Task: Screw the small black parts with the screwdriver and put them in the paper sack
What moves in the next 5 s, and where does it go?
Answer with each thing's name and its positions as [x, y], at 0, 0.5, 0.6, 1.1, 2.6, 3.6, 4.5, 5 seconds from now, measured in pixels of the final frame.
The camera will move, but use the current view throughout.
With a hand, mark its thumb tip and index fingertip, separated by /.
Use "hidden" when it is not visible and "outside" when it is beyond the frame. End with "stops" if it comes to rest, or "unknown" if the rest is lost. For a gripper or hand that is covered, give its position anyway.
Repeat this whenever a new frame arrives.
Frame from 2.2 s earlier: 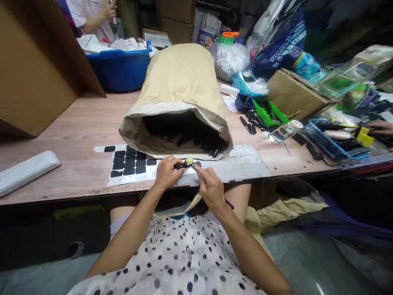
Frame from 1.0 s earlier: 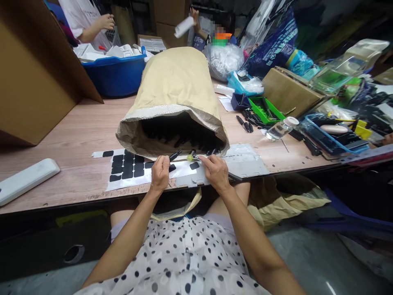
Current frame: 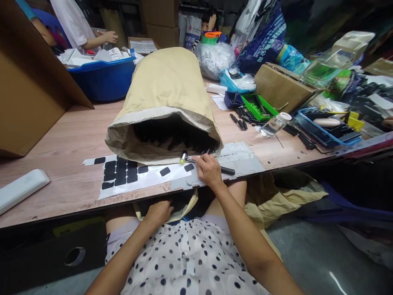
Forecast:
small black plastic part: hidden hidden hidden [181, 168] [175, 161] hidden hidden hidden
left hand: [173, 208]/[175, 207] [170, 148]/[170, 145] [170, 150]/[169, 147] [179, 170]/[179, 166] [175, 163]/[174, 164] [167, 205]/[168, 207] [164, 151]/[163, 152] [177, 170]/[177, 167]

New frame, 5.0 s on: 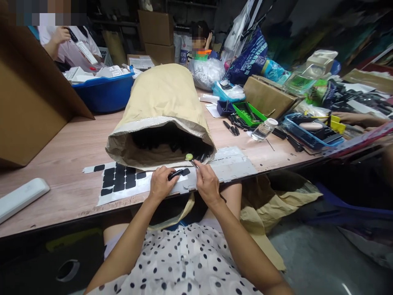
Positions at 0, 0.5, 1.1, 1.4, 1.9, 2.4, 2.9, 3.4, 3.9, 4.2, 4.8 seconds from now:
small mallet with yellow tip and black handle: [201, 170] [200, 181] [199, 186] [197, 189] [202, 174] stops
small black plastic part: [175, 174] [175, 175] [175, 176] [174, 176] [175, 176] [175, 213] hidden hidden hidden hidden hidden
left hand: [174, 176]/[174, 173] [176, 178]/[176, 175] [176, 178]/[177, 175] [176, 178]/[177, 174] [175, 177]/[175, 176] [169, 217]/[173, 213] [169, 227]/[169, 226] [182, 218]/[190, 210] [202, 159]/[200, 157] [203, 157]/[202, 154] [172, 177]/[172, 175]
right hand: [198, 169]/[191, 161] [196, 178]/[189, 169] [194, 181]/[185, 172] [191, 183]/[182, 175] [196, 170]/[190, 163] [194, 172]/[189, 164] [194, 172]/[189, 164] [193, 172]/[188, 164] [192, 174]/[190, 168] [192, 174]/[192, 167] [196, 168]/[190, 162]

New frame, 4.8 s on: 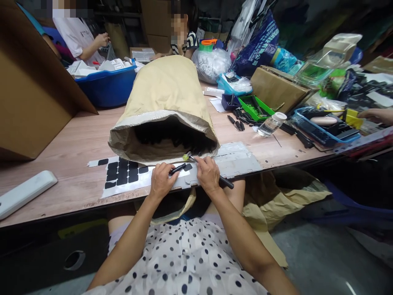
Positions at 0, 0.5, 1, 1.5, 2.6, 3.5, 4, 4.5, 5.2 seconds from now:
small mallet with yellow tip and black handle: [206, 169] [203, 178] [200, 181] [206, 169] [206, 168] [205, 172] [202, 182] [207, 171] [210, 165]
left hand: [175, 172]/[175, 170] [177, 171]/[177, 170] [178, 171]/[178, 169] [172, 176]/[171, 175] [174, 148]/[173, 149] [175, 173]/[177, 170] [177, 173]/[179, 170] [178, 173]/[178, 170] [179, 209]/[177, 205]
right hand: [199, 163]/[194, 157] [197, 173]/[188, 165] [192, 175]/[183, 167] [198, 163]/[192, 157] [197, 165]/[191, 158] [197, 164]/[192, 159] [195, 175]/[187, 167] [199, 165]/[192, 159] [201, 161]/[196, 155]

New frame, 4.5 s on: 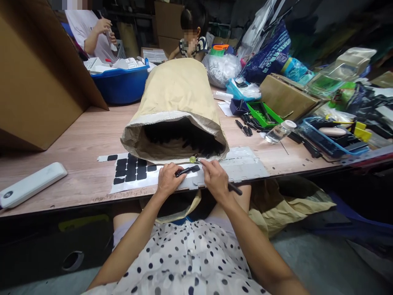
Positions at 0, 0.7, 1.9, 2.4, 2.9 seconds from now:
tan paper sack with folded rim: [178, 209] [178, 209] [178, 208] [181, 197] [182, 208]
left hand: [183, 172]/[184, 170] [183, 208]/[180, 204] [156, 208]/[149, 211] unknown
right hand: [205, 166]/[198, 160] [207, 162]/[202, 156] [204, 196]/[204, 194] [212, 183]/[214, 179] [212, 179]/[211, 183]

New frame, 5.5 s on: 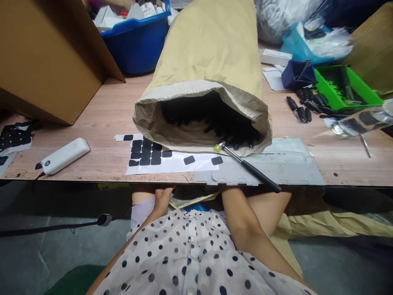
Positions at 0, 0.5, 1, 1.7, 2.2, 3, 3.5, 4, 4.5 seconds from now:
small mallet with yellow tip and black handle: [247, 165] [247, 165] [247, 165] [247, 165] [247, 165] [243, 162] [238, 174] [231, 189] [225, 188]
tan paper sack with folded rim: [193, 198] [196, 191] [198, 192] [197, 194] [200, 203] [199, 207] stops
small black plastic part: hidden hidden hidden hidden hidden [196, 137] [198, 159] [200, 160] [201, 160]
left hand: [173, 183]/[171, 186] [162, 181]/[161, 180] [157, 175]/[153, 180] [180, 205]/[187, 196] [186, 210]/[191, 204] [195, 141]/[195, 137] [199, 162]/[201, 156] [201, 162]/[203, 159] [202, 163]/[204, 160]

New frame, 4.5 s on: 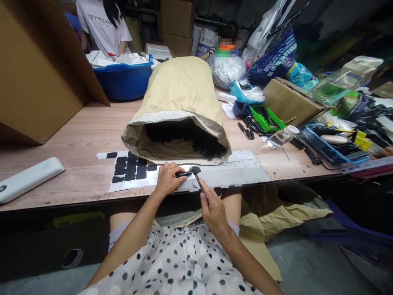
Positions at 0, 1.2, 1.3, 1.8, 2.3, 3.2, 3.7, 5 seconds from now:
small mallet with yellow tip and black handle: [204, 192] [212, 172] [211, 172] [210, 172] [210, 172] [206, 185] [197, 189] [213, 173]
small black plastic part: [183, 174] [192, 195] [194, 208] hidden hidden hidden hidden hidden
left hand: [185, 176]/[185, 174] [191, 194]/[195, 192] [191, 208]/[195, 208] [194, 209]/[193, 212] [176, 150]/[173, 147] [183, 174]/[184, 171] [183, 174]/[185, 172] [179, 210]/[183, 207]
right hand: [202, 194]/[198, 178] [207, 169]/[202, 163] [206, 169]/[202, 162] [206, 169]/[201, 162] [204, 168]/[201, 163] [205, 184]/[197, 169] [196, 187]/[188, 173] [206, 170]/[201, 161]

